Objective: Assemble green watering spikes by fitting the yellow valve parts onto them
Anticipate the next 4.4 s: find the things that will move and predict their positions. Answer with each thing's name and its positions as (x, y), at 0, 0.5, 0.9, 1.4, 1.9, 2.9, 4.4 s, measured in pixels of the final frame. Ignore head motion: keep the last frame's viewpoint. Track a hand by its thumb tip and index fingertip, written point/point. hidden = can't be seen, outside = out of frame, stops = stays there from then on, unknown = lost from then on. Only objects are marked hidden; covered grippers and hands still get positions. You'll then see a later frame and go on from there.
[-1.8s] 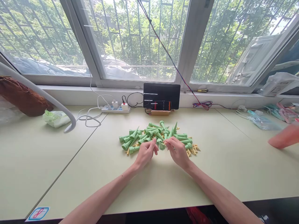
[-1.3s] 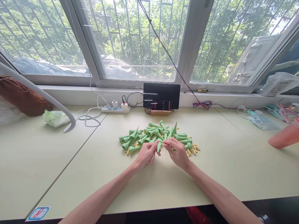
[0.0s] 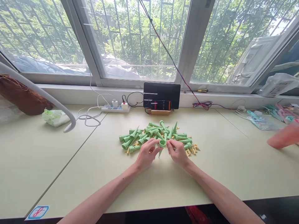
green watering spike: (162, 147) (164, 141) (162, 145) (162, 146) (162, 144) (164, 150) (162, 146)
left hand: (162, 147)/(163, 143) (158, 141)/(159, 149) (159, 142)/(163, 155) (161, 145)/(159, 153) (161, 149)/(164, 147) (163, 148)/(161, 153) (164, 150)/(164, 153)

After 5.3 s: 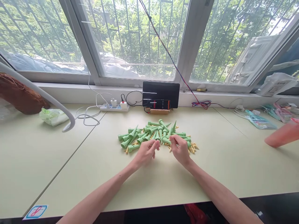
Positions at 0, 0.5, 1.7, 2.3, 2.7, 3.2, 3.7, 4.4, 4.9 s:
green watering spike: (166, 141) (163, 150) (161, 146) (160, 144) (161, 144) (161, 143) (163, 150) (162, 144) (161, 147)
left hand: (159, 142)/(160, 148) (163, 150)/(159, 153) (159, 141)/(162, 156) (163, 152)/(161, 152) (162, 149)/(164, 143) (159, 140)/(164, 156) (165, 150)/(161, 155) (162, 146)/(162, 144) (160, 141)/(162, 156)
right hand: (171, 137)/(170, 144) (167, 142)/(167, 149) (166, 142)/(166, 149) (166, 142)/(167, 150) (166, 142)/(166, 148) (167, 141)/(167, 144) (166, 143)/(167, 147) (167, 140)/(168, 145) (166, 143)/(167, 147)

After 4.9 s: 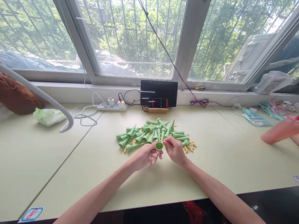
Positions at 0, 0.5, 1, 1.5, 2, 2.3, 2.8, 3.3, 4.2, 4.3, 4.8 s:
left hand: (158, 140)/(161, 155) (162, 151)/(158, 155) (161, 148)/(159, 138) (160, 142)/(161, 156) (163, 150)/(159, 152) (158, 148)/(160, 148) (156, 137)/(158, 150) (160, 144)/(158, 156) (162, 149)/(160, 138) (162, 148)/(159, 138) (161, 148)/(160, 151)

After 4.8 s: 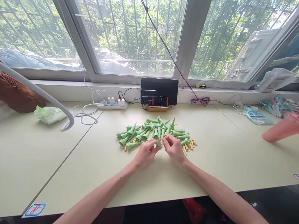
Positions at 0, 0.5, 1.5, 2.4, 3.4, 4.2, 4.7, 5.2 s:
green watering spike: (159, 141) (158, 147) (160, 146) (159, 143) (159, 142) (157, 141) (158, 140) (158, 147)
yellow valve body: (162, 142) (161, 144) (161, 144) (160, 143) (159, 146) (159, 142) (162, 142) (161, 148)
left hand: (161, 147)/(160, 149) (160, 145)/(159, 151) (162, 146)/(159, 151) (162, 144)/(160, 146) (160, 144)/(161, 150) (159, 140)/(160, 142) (159, 143)/(159, 146) (161, 147)/(157, 137)
right hand: (162, 139)/(165, 145) (161, 142)/(163, 147) (161, 142)/(162, 147) (160, 141)/(161, 145) (159, 147)/(159, 150) (159, 143)/(160, 144) (165, 137)/(164, 141) (166, 135)/(166, 139)

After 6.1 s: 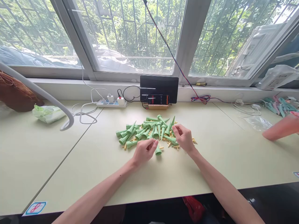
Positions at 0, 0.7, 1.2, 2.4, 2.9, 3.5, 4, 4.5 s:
small yellow valve screw: hidden hidden hidden (170, 131) (160, 140) (159, 139) (163, 135) (164, 135)
left hand: (157, 142)/(155, 149) (163, 153)/(157, 161) (163, 154)/(157, 161) (158, 143)/(157, 150) (159, 143)/(159, 144) (158, 141)/(159, 145) (162, 146)/(160, 144) (164, 148)/(161, 147)
right hand: (173, 128)/(172, 131) (174, 129)/(173, 131) (172, 132)/(169, 132) (171, 131)/(170, 132) (163, 138)/(162, 140) (161, 141)/(158, 140) (165, 135)/(164, 137) (165, 134)/(164, 137)

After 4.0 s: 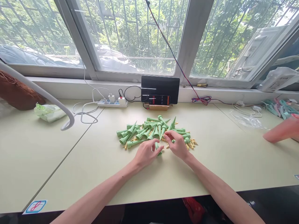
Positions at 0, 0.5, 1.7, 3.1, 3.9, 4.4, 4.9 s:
green watering spike: (158, 149) (157, 148) (156, 145) (157, 144) (155, 140) stops
left hand: (162, 146)/(160, 144) (164, 148)/(161, 148) (160, 147)/(159, 141) (161, 147)/(160, 141) (158, 144)/(160, 136) stops
right hand: (165, 136)/(164, 137) (166, 135)/(164, 137) (166, 135)/(164, 137) (163, 140)/(162, 141) (161, 141)/(160, 140) (162, 141)/(160, 140) (162, 140)/(162, 143)

